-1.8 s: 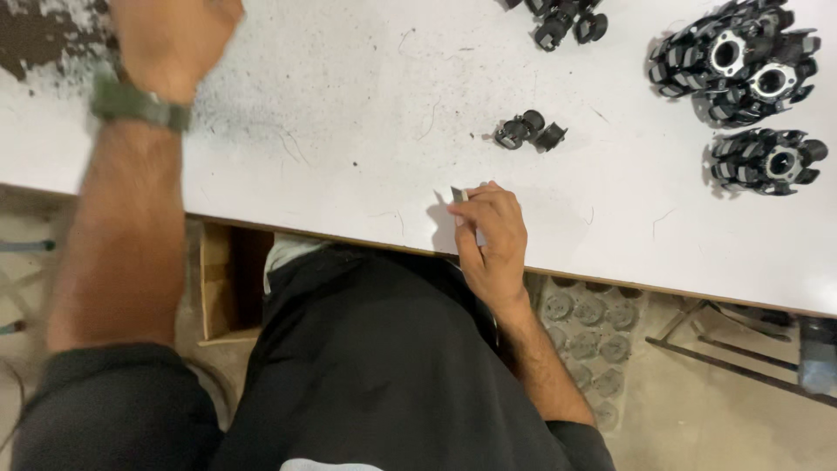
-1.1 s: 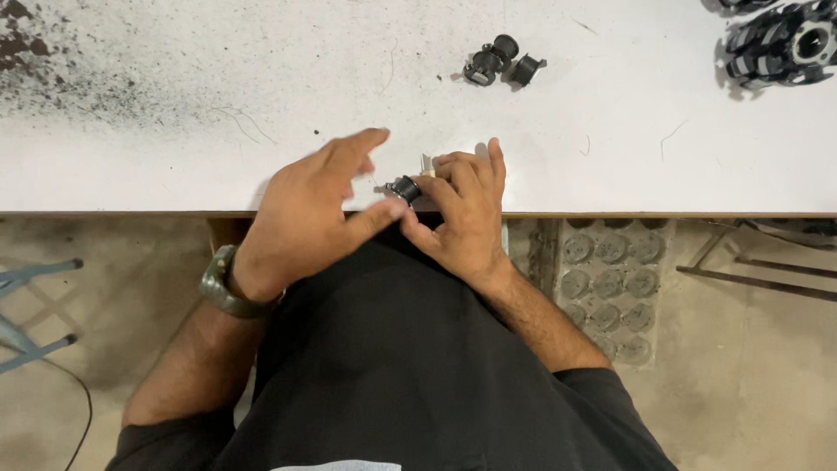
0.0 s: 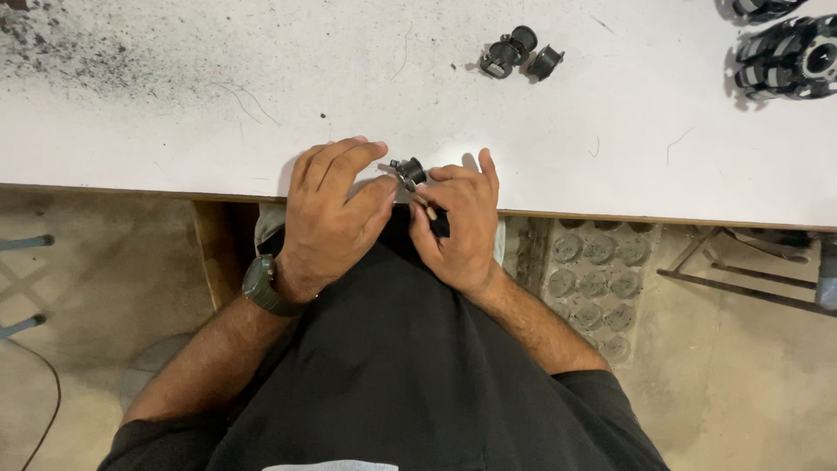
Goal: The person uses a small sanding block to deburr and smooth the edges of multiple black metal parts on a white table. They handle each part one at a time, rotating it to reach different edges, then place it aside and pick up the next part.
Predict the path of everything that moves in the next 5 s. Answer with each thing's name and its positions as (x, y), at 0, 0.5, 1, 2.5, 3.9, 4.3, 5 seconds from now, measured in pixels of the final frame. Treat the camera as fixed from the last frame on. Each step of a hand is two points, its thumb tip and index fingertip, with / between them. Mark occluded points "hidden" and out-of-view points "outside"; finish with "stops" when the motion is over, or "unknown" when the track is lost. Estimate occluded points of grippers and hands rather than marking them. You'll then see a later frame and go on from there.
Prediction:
small blade tool with taped handle: (422, 203) (422, 204) (421, 206) (449, 147) (420, 207) (423, 210) (434, 166)
small black spool-shaped part: (411, 171) (409, 170) (406, 169) (412, 169) (410, 177) (409, 177) (483, 89)
left hand: (390, 192)/(390, 181) (392, 187)/(390, 187) (389, 179)/(389, 180) (388, 179)/(387, 146) (388, 187)/(380, 183) (395, 177)/(388, 173) unknown
right hand: (418, 204)/(423, 191) (417, 203)/(420, 190) (415, 204)/(417, 193) (422, 192)/(433, 164) (416, 211)/(420, 199) (414, 207)/(416, 200) (476, 136)/(464, 116)

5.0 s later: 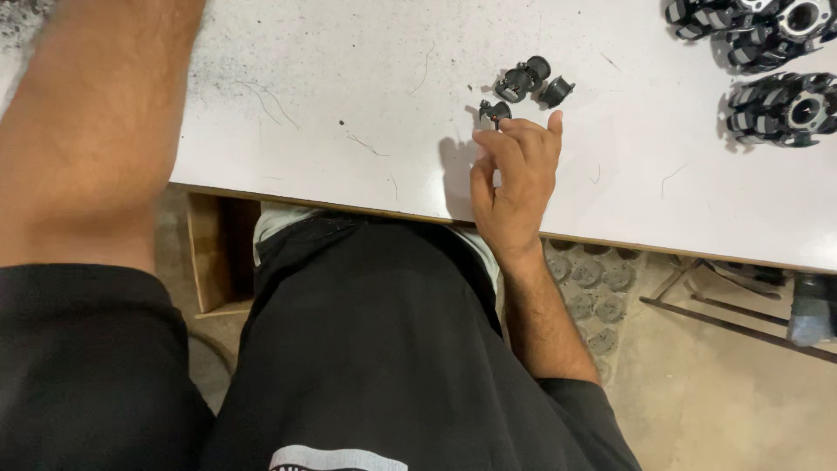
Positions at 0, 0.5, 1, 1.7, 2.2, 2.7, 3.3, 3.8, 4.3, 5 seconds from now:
small blade tool with taped handle: (442, 182) (452, 152) (443, 165) (427, 212) (424, 216) (422, 223) (454, 174) (439, 171) stops
small black spool-shaped part: hidden (389, 163) (414, 180) (414, 180) (413, 180) (410, 178) (413, 178) (406, 182) (407, 183) (412, 189)
right hand: (485, 157)/(476, 137) (402, 203)/(425, 167) (407, 200)/(429, 176) (418, 211)/(424, 198) (414, 211)/(420, 200) (416, 210)/(417, 208) (427, 202)/(437, 183) (408, 202)/(427, 183) (406, 203)/(425, 187) (418, 210)/(430, 189)

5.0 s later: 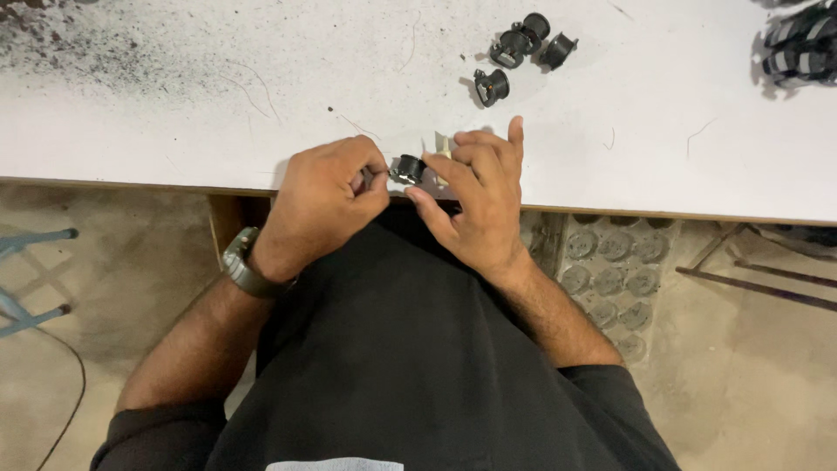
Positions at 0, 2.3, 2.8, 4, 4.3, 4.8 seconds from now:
small blade tool with taped handle: (443, 149) (427, 153) (500, 140) (429, 182) stops
black stator ring with silver center: hidden hidden (389, 88) (399, 161) stops
right hand: (418, 191)/(429, 168) (422, 160)/(429, 156) (493, 152)/(503, 148) (425, 185)/(434, 174) stops

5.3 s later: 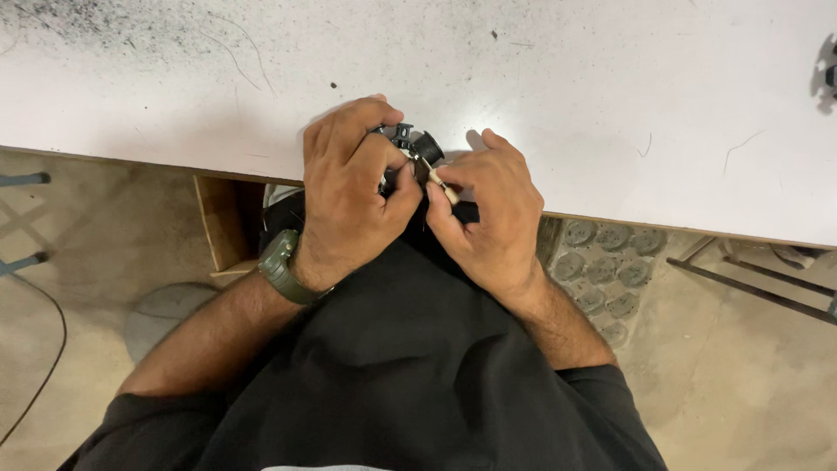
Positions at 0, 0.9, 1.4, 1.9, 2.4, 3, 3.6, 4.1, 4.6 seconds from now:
small blade tool with taped handle: (441, 183) (457, 177) (448, 166) (452, 157) (436, 170) (436, 172) (472, 161) (590, 98) (552, 124)
black stator ring with silver center: (409, 160) (405, 164) (407, 160) (411, 164) (414, 166) (412, 162) (450, 161) (557, 101) (568, 99)
black stator ring with silver center: hidden hidden hidden hidden hidden hidden hidden outside (371, 104)
left hand: (402, 165)/(394, 167) (387, 161)/(367, 144) (390, 147)/(386, 124) (401, 154)/(409, 141) (394, 148)/(394, 137) (391, 165)/(390, 147) (318, 77)/(304, 57) outside (417, 152)/(365, 3)
right hand: (432, 187)/(443, 175) (449, 176)/(464, 166) (438, 163)/(453, 155) (442, 160)/(455, 153) (427, 172)/(440, 163) (427, 171)/(438, 167) (463, 160)/(475, 152) (579, 98)/(597, 93) (541, 129)/(561, 123)

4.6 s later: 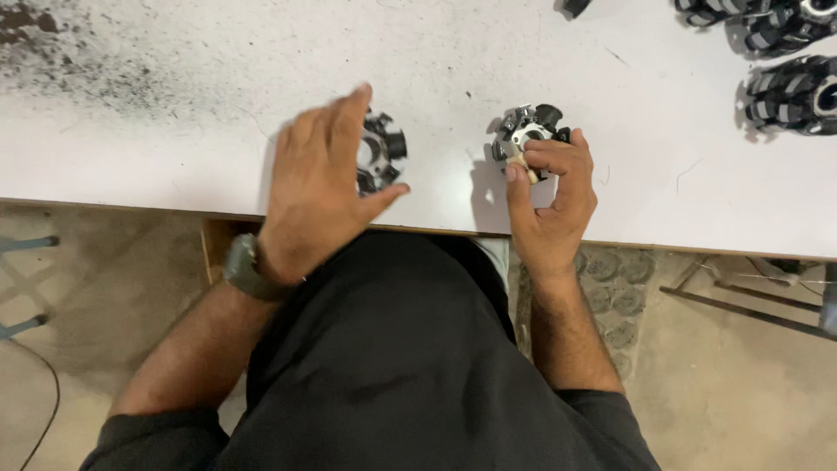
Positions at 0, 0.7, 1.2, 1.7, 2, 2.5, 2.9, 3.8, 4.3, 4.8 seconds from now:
small blade tool with taped handle: (522, 162) (431, 205) (431, 207) (431, 207) (430, 205) (431, 205) (443, 202) (440, 191) (439, 193) (431, 200)
black stator ring with silver center: (370, 153) (399, 193) (401, 191) (401, 191) (400, 191) (399, 190) (396, 194) (401, 192) (403, 196) (407, 199)
left hand: (410, 191)/(364, 78) (400, 200)/(397, 184) (397, 194)/(397, 182) (400, 203)/(397, 191) (408, 193)/(403, 185) (402, 193)/(396, 189) (375, 177)/(368, 168) (386, 181)/(384, 161) (399, 183)/(401, 169) (386, 186)/(390, 173)
right hand: (514, 167)/(529, 160) (429, 207)/(437, 200) (427, 210)/(437, 201) (425, 210)/(433, 198) (424, 206)/(431, 197) (424, 204)/(430, 195) (435, 197)/(446, 189) (432, 192)/(443, 187) (430, 195)/(440, 187) (423, 201)/(430, 194)

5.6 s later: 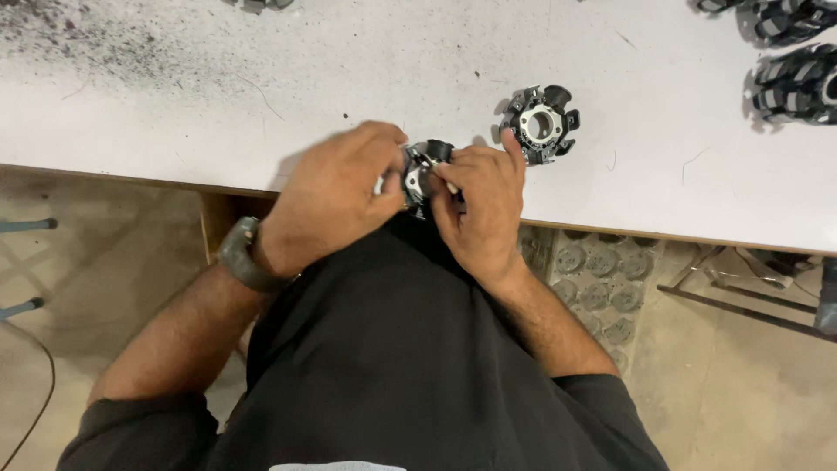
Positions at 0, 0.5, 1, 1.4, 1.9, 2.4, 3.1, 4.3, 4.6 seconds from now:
small blade tool with taped handle: (443, 179) (556, 128) (479, 207) (436, 178) (432, 170) stops
black stator ring with silver center: (429, 177) (541, 135) (553, 133) stops
black stator ring with silver center: (262, 4) outside (388, 138) (400, 154) stops
left hand: (394, 153)/(391, 143) (283, 64)/outside (396, 190)/(377, 66) (398, 164)/(397, 141) (396, 161)/(395, 150) (403, 160)/(398, 154) (402, 161)/(400, 150) (395, 164)/(395, 157) (401, 167)/(399, 161)
right hand: (440, 179)/(446, 170) (550, 132)/(563, 129) (475, 206)/(493, 200) (434, 183)/(444, 175) (427, 172)/(432, 162) (428, 170)/(436, 161) (428, 175)/(438, 167) (423, 173)/(429, 164) (423, 171)/(432, 162)

